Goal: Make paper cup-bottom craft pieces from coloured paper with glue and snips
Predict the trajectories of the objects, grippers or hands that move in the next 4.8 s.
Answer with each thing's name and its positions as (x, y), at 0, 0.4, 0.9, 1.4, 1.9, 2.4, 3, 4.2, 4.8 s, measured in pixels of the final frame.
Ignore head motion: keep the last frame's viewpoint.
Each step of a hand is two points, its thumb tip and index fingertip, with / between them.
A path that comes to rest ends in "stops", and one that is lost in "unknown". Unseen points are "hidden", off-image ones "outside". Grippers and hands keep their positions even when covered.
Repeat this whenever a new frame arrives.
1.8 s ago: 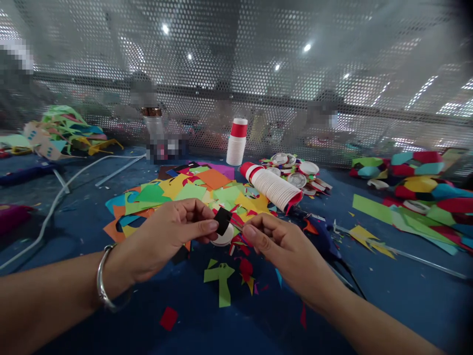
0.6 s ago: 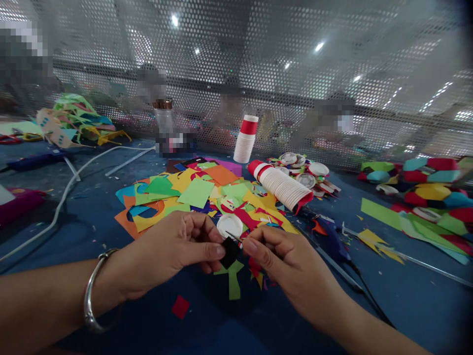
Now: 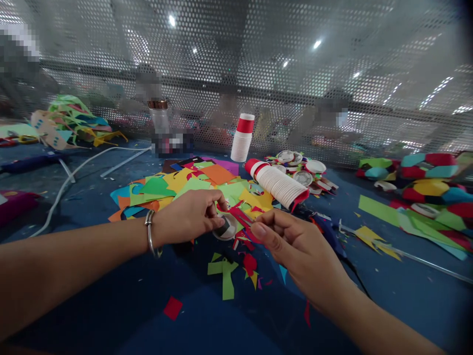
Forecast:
dark red-handled snips: (248, 225) (249, 225) (255, 228) (261, 234) (267, 240) (269, 240) (268, 240) (266, 245) hidden
left hand: (223, 222)/(227, 214) (222, 224)/(221, 220) (227, 233)/(224, 223) (225, 229)/(226, 219) (221, 224)/(227, 219) (224, 219)/(223, 216) (224, 221)/(227, 211) (222, 227)/(220, 222) (222, 216)/(221, 218)
right hand: (250, 222)/(254, 237) (252, 219)/(255, 232) (255, 219)/(260, 228) (259, 232)/(273, 241) (262, 239)/(268, 235) (262, 238)/(268, 236) (267, 241)/(268, 236) (267, 250)/(269, 245) (251, 256)/(250, 252)

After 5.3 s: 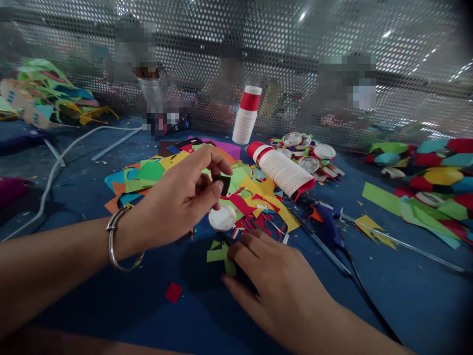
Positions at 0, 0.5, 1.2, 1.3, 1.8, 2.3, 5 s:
small black paper square: (222, 184) (227, 190) (237, 206) (238, 208) (243, 221) (249, 235) (244, 237)
light green paper strip: (230, 263) (230, 256) (243, 222) (243, 219) (235, 224) (238, 247) (214, 233)
blue hot glue gun: (327, 225) (327, 225) (327, 225) (327, 225) (327, 225) (327, 225) (328, 287)
left hand: (225, 186)/(229, 176) (228, 193)/(227, 185) (240, 212)/(240, 208) (244, 226)/(247, 214) (251, 236)/(246, 229) (248, 235)/(241, 234) (244, 243)/(231, 252)
right hand: (227, 275)/(232, 267) (238, 267)/(236, 261) (252, 230)/(255, 239) (252, 227)/(255, 235) (249, 226)/(255, 231) (256, 225)/(260, 227) (294, 289)/(279, 263)

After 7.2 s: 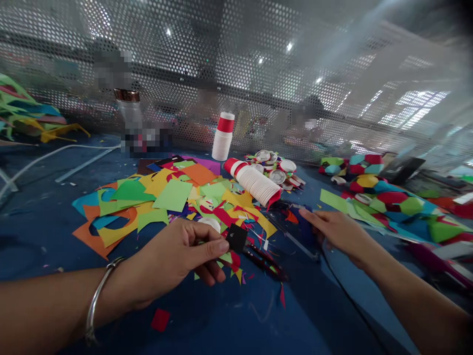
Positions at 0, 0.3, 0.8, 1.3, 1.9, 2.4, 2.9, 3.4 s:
light green paper strip: hidden hidden hidden (214, 233) (219, 243) stops
left hand: (234, 244)/(225, 260) (236, 242)/(226, 258) (233, 237)/(227, 248) (229, 235)/(221, 230) (240, 246)/(220, 241) (234, 242)/(219, 240) (241, 249)/(223, 238) (237, 248)/(227, 242)
right hand: (298, 210)/(312, 227) (261, 227)/(260, 240) (239, 235)/(239, 243) (240, 238)/(245, 246) (233, 246)/(238, 255) (234, 245)/(238, 254) (231, 245)/(239, 256) (231, 247)/(237, 258)

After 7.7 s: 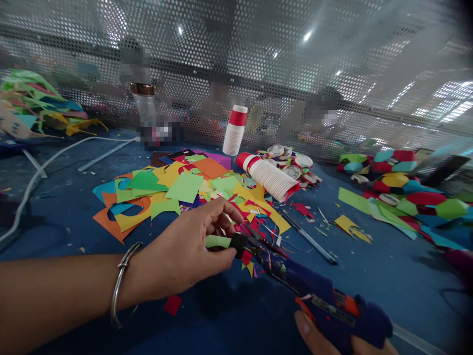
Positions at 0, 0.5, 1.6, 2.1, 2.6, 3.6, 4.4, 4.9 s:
small black paper square: (238, 245) (235, 230) (227, 209) (230, 211) (229, 214) (233, 225) stops
light green paper strip: (218, 242) (215, 229) (209, 210) (211, 211) (212, 212) (215, 221) stops
light green paper strip: hidden (219, 261) (219, 261) (217, 266) (239, 221) (238, 228) stops
left hand: (231, 252)/(240, 225) (237, 238)/(232, 212) (228, 215)/(222, 192) (231, 216)/(229, 200) (230, 223)/(236, 210) (236, 230)/(242, 223) (238, 229)/(236, 210) (238, 229)/(237, 220)

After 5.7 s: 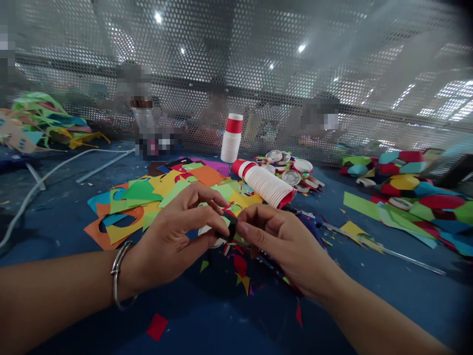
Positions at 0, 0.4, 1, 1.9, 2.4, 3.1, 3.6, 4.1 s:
small black paper square: (232, 229) (233, 222) (234, 210) (220, 226) (218, 222) (216, 216) (217, 215) (221, 215)
light green paper strip: (221, 219) (218, 213) (223, 202) (210, 226) (207, 221) (202, 215) (203, 209) (205, 209)
light green paper strip: (241, 238) (247, 238) (244, 219) hidden hidden (236, 218) (236, 213) (235, 219)
white paper cup bottom: (211, 235) (211, 234) (212, 233) (218, 228) (219, 223) (216, 221) (218, 211) (217, 214)
left hand: (217, 229)/(227, 236) (227, 231)/(221, 198) (217, 240)/(210, 202) (227, 244)/(221, 200) (221, 241)/(222, 199) (222, 232)/(221, 213) (223, 227)/(219, 212) (224, 230)/(222, 202)
right hand: (232, 225)/(239, 232) (235, 220)/(240, 228) (238, 216)/(243, 223) (239, 231)/(228, 229) (247, 234)/(232, 219) (247, 207)/(245, 221) (251, 204)/(254, 211) (242, 215)/(249, 215)

